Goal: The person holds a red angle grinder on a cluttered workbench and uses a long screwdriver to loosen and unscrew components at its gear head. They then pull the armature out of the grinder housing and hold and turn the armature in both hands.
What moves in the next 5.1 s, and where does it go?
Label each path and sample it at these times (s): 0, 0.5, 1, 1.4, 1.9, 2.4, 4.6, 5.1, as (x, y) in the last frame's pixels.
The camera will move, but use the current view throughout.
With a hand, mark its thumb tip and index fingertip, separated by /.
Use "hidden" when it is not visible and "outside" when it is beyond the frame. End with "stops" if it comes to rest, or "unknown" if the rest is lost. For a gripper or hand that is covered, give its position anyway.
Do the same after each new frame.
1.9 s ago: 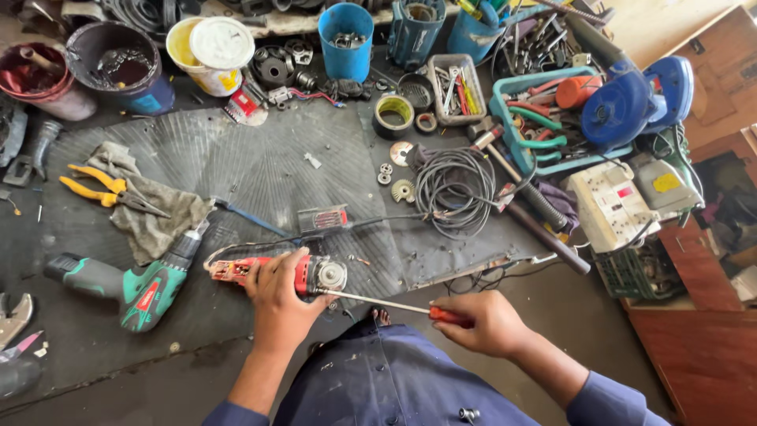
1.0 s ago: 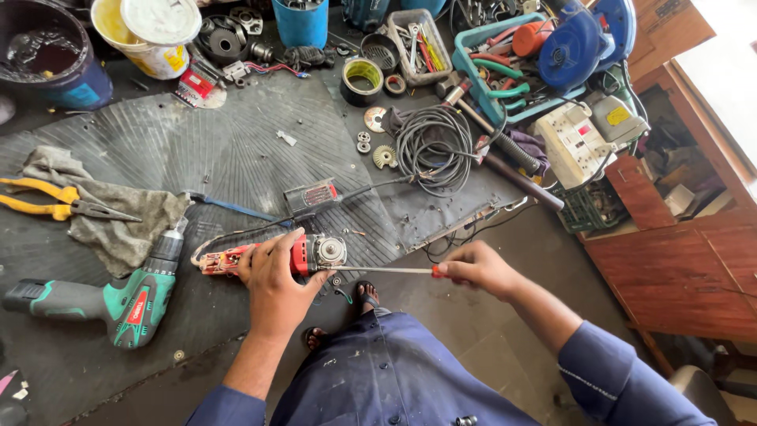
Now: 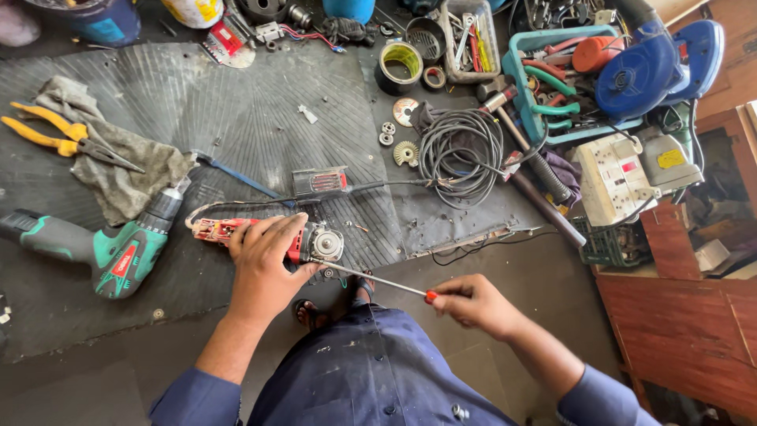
long red-handled screwdriver: (408, 290) (410, 287) (409, 285) (408, 281) (412, 282) (410, 288) (425, 299) (423, 301)
red angle grinder: (274, 238) (279, 239) (280, 238) (280, 238) (279, 239) (315, 238) hidden hidden
left hand: (320, 266)/(303, 216) (322, 266)/(305, 217) (324, 266)/(307, 217) (324, 266)/(306, 217) (329, 269)/(310, 214) (372, 267)/(360, 256) unknown
right hand: (434, 306)/(431, 291) (437, 295)/(428, 291) (434, 297)/(431, 287) (434, 297)/(434, 283) (435, 299)/(433, 277) (451, 276)/(444, 271) (453, 317)/(447, 298) (442, 321)/(437, 298)

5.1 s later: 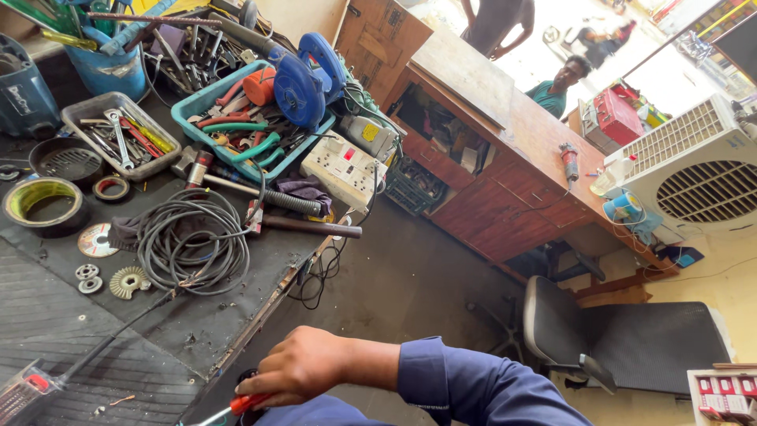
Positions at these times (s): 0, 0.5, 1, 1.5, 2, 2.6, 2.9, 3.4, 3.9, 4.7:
long red-handled screwdriver: (231, 409) (229, 405) (209, 420) (206, 415) (208, 398) (211, 405) (212, 405) (214, 404) (214, 397) (232, 382)
right hand: (264, 410)/(245, 392) (270, 401)/(250, 388) (275, 407)/(266, 353) (267, 350)/(248, 401) (266, 378)/(237, 364) (261, 395)/(242, 380) (245, 383)/(250, 395) (241, 378)/(250, 401) (257, 389)/(246, 374) (273, 368)/(263, 360)

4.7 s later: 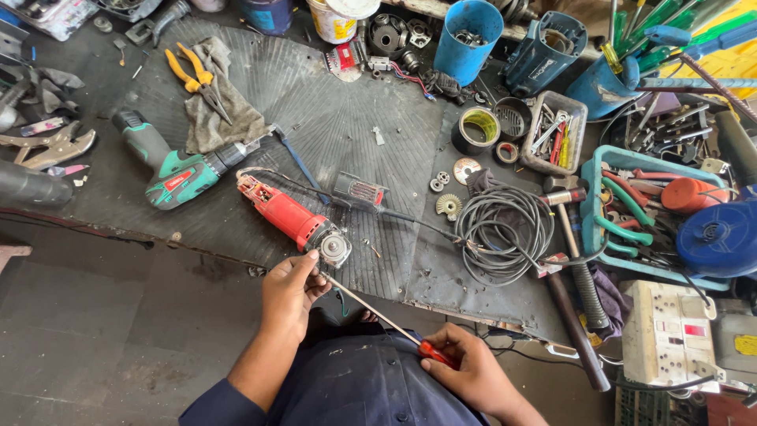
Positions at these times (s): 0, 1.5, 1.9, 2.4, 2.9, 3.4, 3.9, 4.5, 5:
long red-handled screwdriver: (402, 333) (408, 317) (405, 321) (401, 323) (399, 323) (398, 322) (396, 320) stops
left hand: (312, 253)/(310, 268) (313, 263)/(317, 263) (316, 261)/(320, 260) (315, 261)/(319, 261) (313, 260)/(318, 260) (313, 261)/(317, 261) (329, 263)/(318, 259) (307, 263)/(317, 263) (315, 253)/(319, 260)
right hand: (426, 365)/(427, 351) (432, 342)/(431, 325) (427, 348)/(427, 333) (423, 350)/(422, 338) (422, 351)/(420, 340) (419, 351)/(419, 337) (408, 352)/(407, 328) (393, 321)/(393, 331) (386, 327)/(403, 326)

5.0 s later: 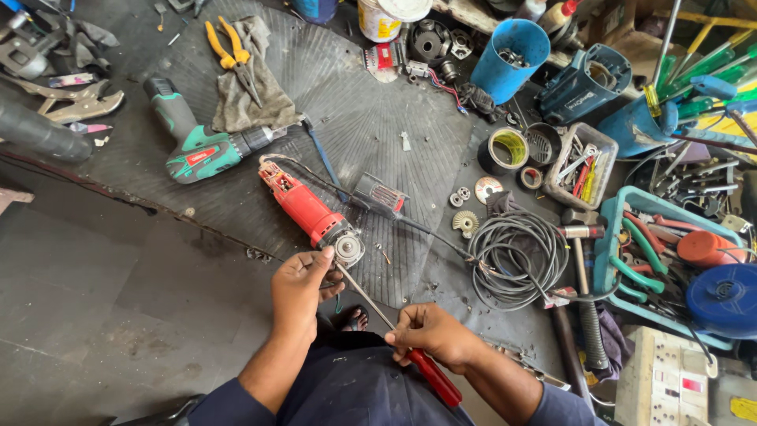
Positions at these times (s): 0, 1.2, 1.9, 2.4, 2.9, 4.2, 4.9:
long red-handled screwdriver: (394, 330) (386, 314) (371, 336) (361, 369) (353, 362) (398, 344) (399, 321)
red angle grinder: (310, 212) (310, 212) (297, 204) (296, 207) (297, 209) (304, 209) (308, 211)
left hand: (327, 252)/(330, 260) (322, 254)/(323, 267) (306, 249)/(310, 234) (309, 255)/(317, 252) (309, 256)/(319, 250) (317, 256)/(324, 249) (328, 259)/(326, 250)
right hand: (388, 337)/(404, 339) (384, 327)/(399, 326) (367, 348)/(378, 349) (353, 372)/(362, 379) (345, 364)/(354, 371) (391, 336)/(397, 343) (401, 325)/(395, 331)

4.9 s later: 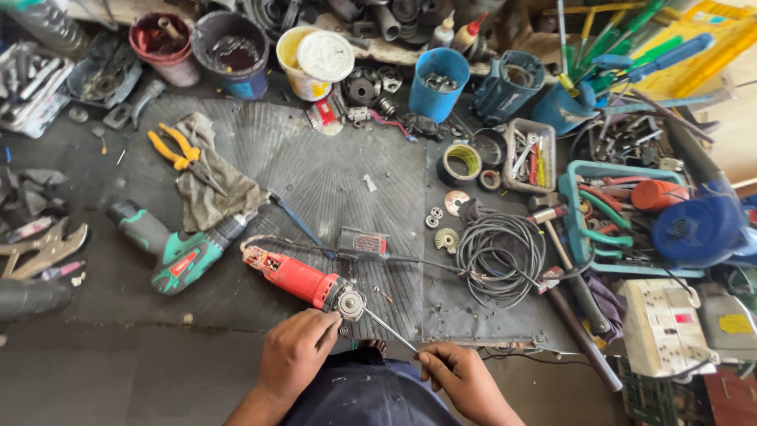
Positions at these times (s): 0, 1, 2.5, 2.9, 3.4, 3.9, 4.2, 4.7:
long red-handled screwdriver: (419, 354) (407, 351) (413, 367) (416, 373) (416, 366) (431, 344) (413, 331) (392, 316)
right hand: (422, 358)/(418, 364) (409, 357)/(411, 356) (396, 374)/(407, 367) (398, 369)/(404, 366) (397, 375)/(413, 355) (427, 349)/(423, 344) (407, 332)/(402, 326) (363, 302)/(365, 295)

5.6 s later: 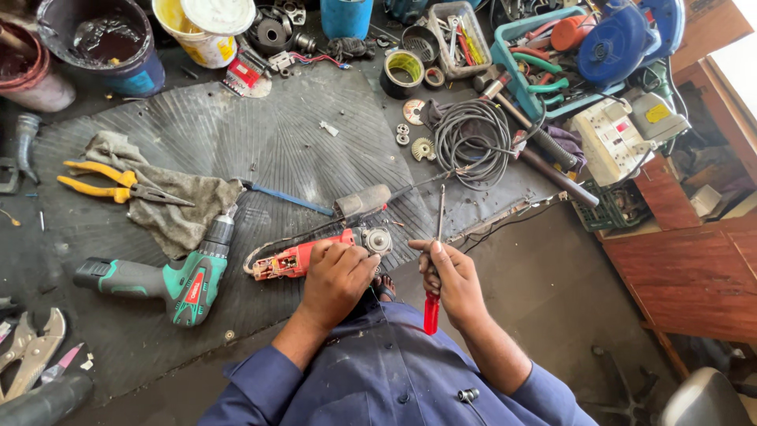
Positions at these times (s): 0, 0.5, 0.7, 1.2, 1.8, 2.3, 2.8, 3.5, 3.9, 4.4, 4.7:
long red-handled screwdriver: (436, 260) (434, 266) (435, 267) (445, 261) (447, 260) (447, 253) (443, 239) (447, 236) (447, 235) (453, 223) (450, 227)
red angle grinder: (319, 254) (326, 253) (326, 253) (327, 271) (323, 235) (329, 224) stops
left hand: (375, 265)/(376, 254) (342, 167)/(336, 162) (338, 175)/(330, 159) (356, 296)/(352, 237) (394, 251)/(378, 215) (401, 234)/(385, 224) (399, 225)/(381, 218) (364, 191)/(352, 189) (355, 193)/(347, 212) (352, 195)/(343, 212) (357, 193)/(349, 209)
right hand: (437, 244)/(412, 245) (433, 247)/(408, 247) (445, 241)/(416, 242) (425, 301)/(421, 273) (475, 291)/(466, 271) (473, 269)/(463, 250) (470, 252)/(460, 240) (478, 235)/(469, 240) (478, 225)/(479, 240) (473, 231)/(471, 215) (478, 233)/(473, 216)

